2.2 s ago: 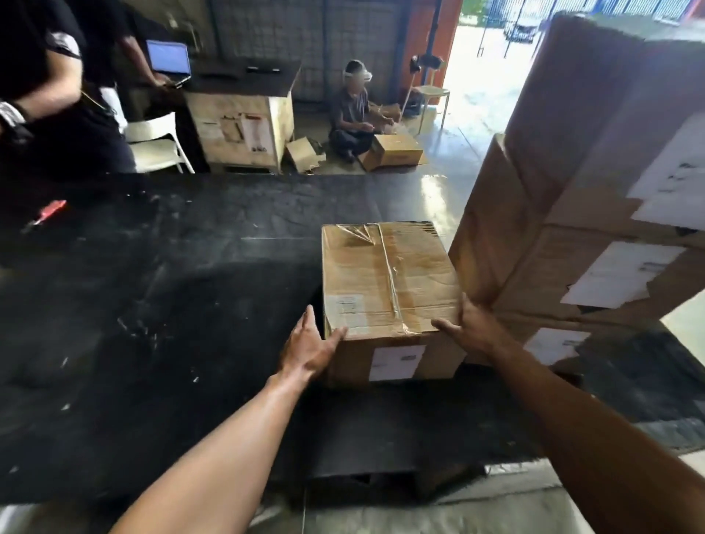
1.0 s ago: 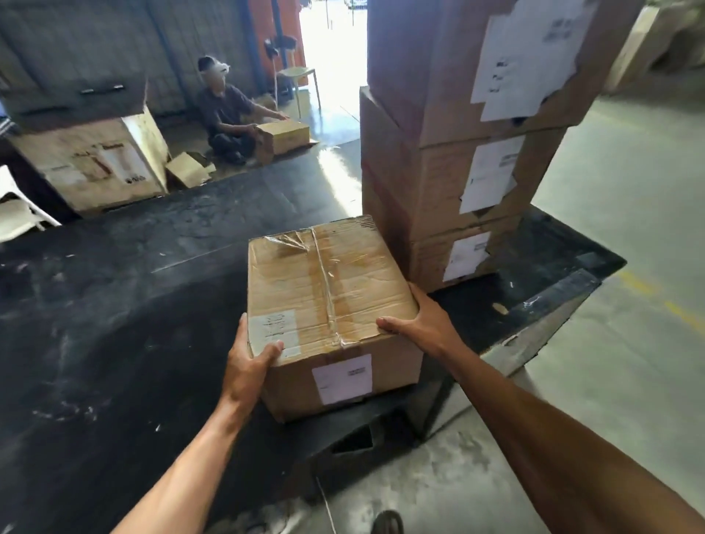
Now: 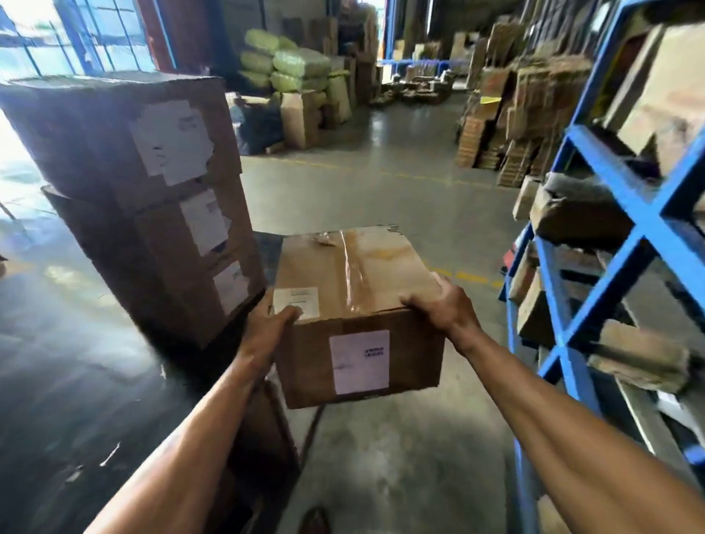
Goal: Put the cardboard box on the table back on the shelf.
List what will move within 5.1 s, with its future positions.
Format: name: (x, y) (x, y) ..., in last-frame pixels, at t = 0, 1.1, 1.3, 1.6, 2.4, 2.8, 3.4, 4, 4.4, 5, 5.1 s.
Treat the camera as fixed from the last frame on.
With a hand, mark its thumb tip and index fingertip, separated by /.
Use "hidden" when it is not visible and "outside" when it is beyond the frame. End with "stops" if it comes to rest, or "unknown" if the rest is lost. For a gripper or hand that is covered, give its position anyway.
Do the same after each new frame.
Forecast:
taped cardboard box with white labels: (355, 314) (491, 108) (510, 102) (589, 96) outside outside outside outside outside outside outside
left hand: (297, 312)/(296, 295) (512, 135)/(525, 98) (524, 126)/(546, 97) (588, 130)/(605, 92) outside outside outside outside outside (630, 198)/(629, 175) (567, 191)/(562, 171)
right hand: (396, 295)/(415, 287) (660, 168)/outside (689, 157)/outside outside outside outside outside outside outside (696, 215)/outside (627, 203)/(672, 182)

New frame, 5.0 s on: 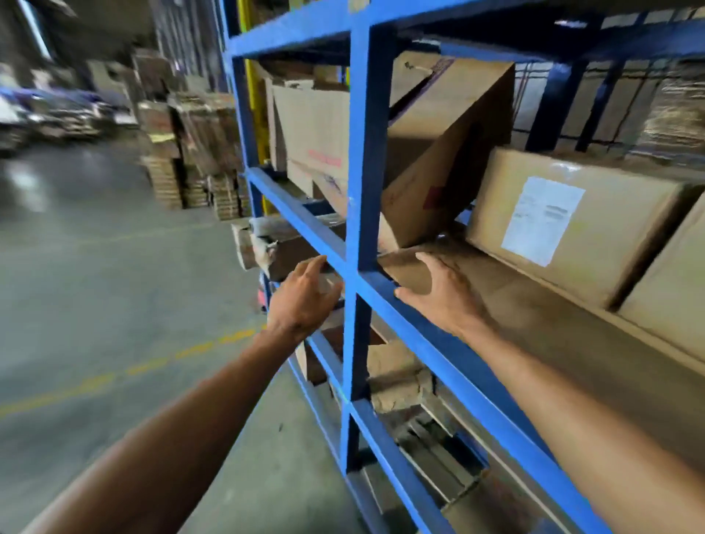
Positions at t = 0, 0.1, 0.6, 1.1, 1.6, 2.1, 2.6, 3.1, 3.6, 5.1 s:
left hand: (339, 286)/(325, 256) (275, 301)/(257, 272) outside unknown
right hand: (397, 290)/(420, 255) (341, 299)/(364, 257) outside unknown

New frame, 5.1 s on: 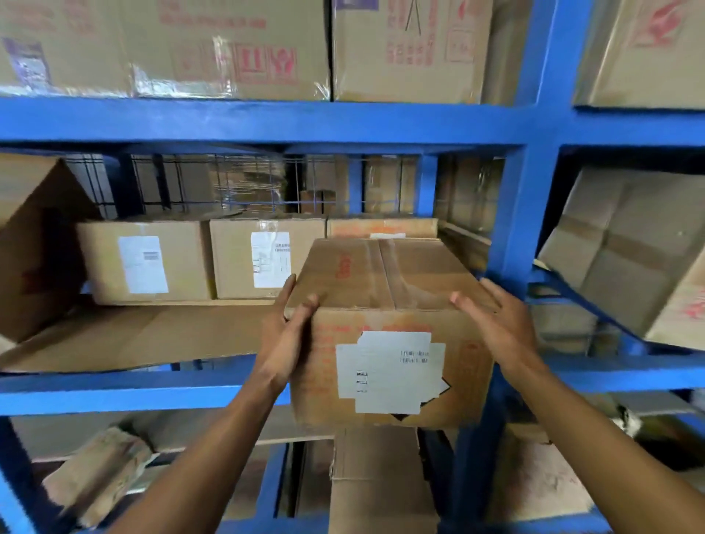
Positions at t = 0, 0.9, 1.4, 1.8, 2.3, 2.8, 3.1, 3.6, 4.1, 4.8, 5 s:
cardboard box with overlapping white labels: (391, 336) (410, 316) stops
Glodway cardboard box with brown tape: hidden hidden hidden hidden hidden hidden hidden hidden hidden outside (143, 378)
left hand: (315, 294)/(295, 272) (365, 388)/(346, 337) (162, 446)/(126, 405) unknown
right hand: (451, 290)/(479, 273) (439, 385)/(462, 339) (222, 440)/(237, 373) outside unknown

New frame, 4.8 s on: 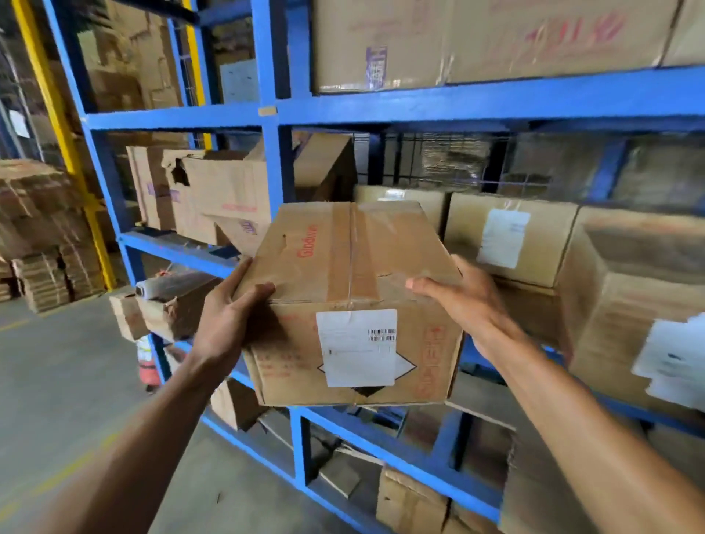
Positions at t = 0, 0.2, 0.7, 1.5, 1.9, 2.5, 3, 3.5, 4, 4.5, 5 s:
Glodway cardboard box with brown tape: (355, 303) (433, 306) (480, 314) (492, 275) (493, 278) hidden hidden hidden hidden hidden hidden
left hand: (271, 283)/(253, 258) (355, 271)/(341, 248) (400, 263)/(392, 240) (423, 308)/(444, 265) (408, 342)/(416, 294) outside unknown
right hand: (406, 280)/(421, 263) (488, 289)/(505, 275) (519, 321)/(605, 265) (555, 343)/(543, 293) (506, 385)/(521, 323) (74, 484)/(116, 407) unknown

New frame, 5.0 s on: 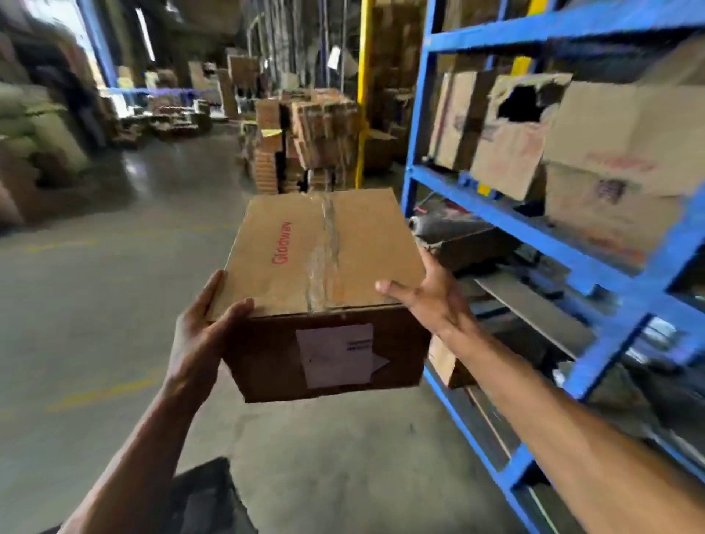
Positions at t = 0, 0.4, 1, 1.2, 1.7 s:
Glodway cardboard box with clear tape: (325, 295) (567, 298) outside outside outside
left hand: (255, 304)/(227, 272) (477, 276)/(446, 223) outside outside outside
right hand: (373, 284)/(396, 257) (690, 312)/outside outside outside outside

